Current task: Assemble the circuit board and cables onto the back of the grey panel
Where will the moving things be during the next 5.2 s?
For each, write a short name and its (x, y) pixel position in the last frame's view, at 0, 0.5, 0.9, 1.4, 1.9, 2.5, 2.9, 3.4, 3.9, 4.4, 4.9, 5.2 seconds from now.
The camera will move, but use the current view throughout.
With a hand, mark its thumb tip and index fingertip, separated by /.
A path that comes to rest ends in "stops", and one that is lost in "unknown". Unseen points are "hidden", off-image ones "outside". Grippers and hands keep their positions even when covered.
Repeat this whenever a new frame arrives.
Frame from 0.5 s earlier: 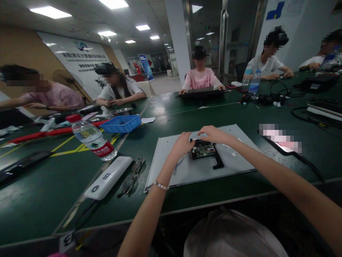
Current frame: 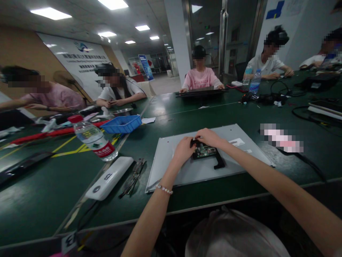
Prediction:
short white tape strip: (226, 145) (226, 145) (226, 145) (226, 145) (226, 145) (226, 145) (225, 144) (221, 147) stops
left hand: (195, 144)/(195, 139) (192, 141)/(193, 136) (201, 156)/(197, 134) (202, 157)/(197, 135) (202, 157)/(196, 136) (202, 157)/(195, 136) (202, 157)/(196, 136) (202, 157)/(196, 136) (202, 158)/(196, 136) (205, 139)/(207, 135) (205, 137)/(206, 139) (206, 136)/(206, 138)
right hand: (198, 138)/(196, 140) (216, 136)/(213, 138) (216, 139)/(214, 137) (214, 133)/(211, 134) (208, 138)/(206, 140) (224, 139)/(221, 135) (228, 145)/(225, 144) (223, 145)/(221, 145) (222, 148)/(218, 147) stops

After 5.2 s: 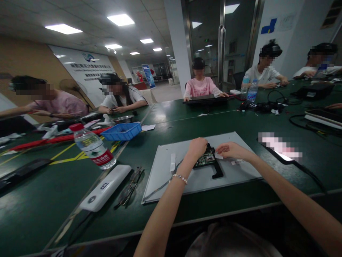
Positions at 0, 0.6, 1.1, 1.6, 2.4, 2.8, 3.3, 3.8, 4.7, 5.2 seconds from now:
left hand: (205, 144)/(205, 146) (206, 145)/(205, 147) (204, 145)/(206, 145) (210, 154)/(218, 153) (208, 154)/(216, 153) (209, 157)/(218, 157) (210, 157)/(218, 158) (210, 158)/(218, 158) (210, 157)/(218, 157) (204, 148)/(207, 145)

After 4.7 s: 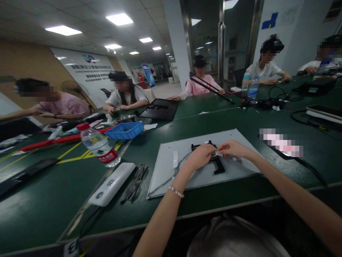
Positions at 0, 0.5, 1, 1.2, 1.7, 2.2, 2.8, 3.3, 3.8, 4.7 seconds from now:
left hand: (211, 154)/(219, 153) (205, 145)/(208, 142) (206, 141)/(206, 143) (205, 138)/(205, 140) (210, 138)/(209, 141) (200, 149)/(197, 139) (195, 148)/(196, 144) (194, 147)/(195, 144) (194, 148)/(195, 145) (197, 146)/(198, 142)
right hand: (220, 153)/(219, 154) (224, 150)/(222, 150) (223, 151)/(221, 150) (223, 151)/(221, 150) (223, 146)/(221, 148) (215, 142)/(214, 141) (208, 143)/(206, 143) (206, 142)/(204, 143) (204, 144)/(203, 145) (223, 151)/(221, 148)

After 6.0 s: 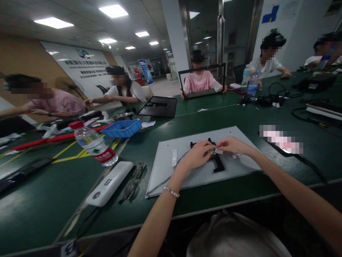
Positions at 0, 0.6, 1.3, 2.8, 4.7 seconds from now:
left hand: (212, 153)/(219, 148) (213, 154)/(218, 152) (208, 148)/(212, 144) (175, 154)/(175, 152) unknown
right hand: (218, 150)/(217, 150) (221, 153)/(216, 151) (221, 150)/(218, 149) (186, 188)/(181, 168) (186, 191)/(182, 175)

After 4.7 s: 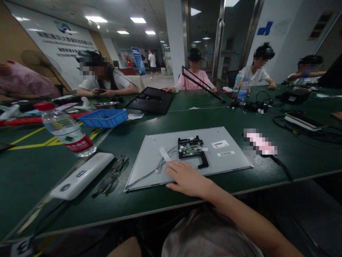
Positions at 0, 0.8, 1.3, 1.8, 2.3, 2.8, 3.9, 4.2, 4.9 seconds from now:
long white tape strip: (165, 154) (165, 154) (164, 158) (161, 153) (158, 149) (158, 149) (160, 154) (156, 148) (156, 148)
right hand: (167, 187)/(164, 171) (167, 188)/(164, 169) (183, 168)/(177, 157) (206, 151)/(203, 147) (212, 146)/(209, 143) (194, 141)/(192, 139) (205, 137)/(201, 136) (204, 139)/(200, 137) unknown

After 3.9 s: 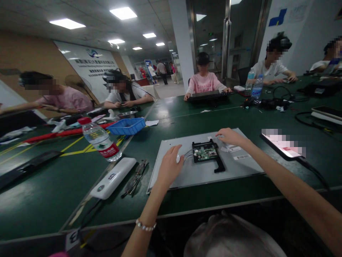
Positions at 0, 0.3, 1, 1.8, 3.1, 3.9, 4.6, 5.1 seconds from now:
left hand: (183, 155)/(183, 146) (202, 145)/(199, 132) (202, 162)/(197, 137) (202, 163)/(197, 137) (205, 162)/(200, 137) (213, 157)/(217, 146) (216, 159)/(221, 152) (214, 158)/(218, 148)

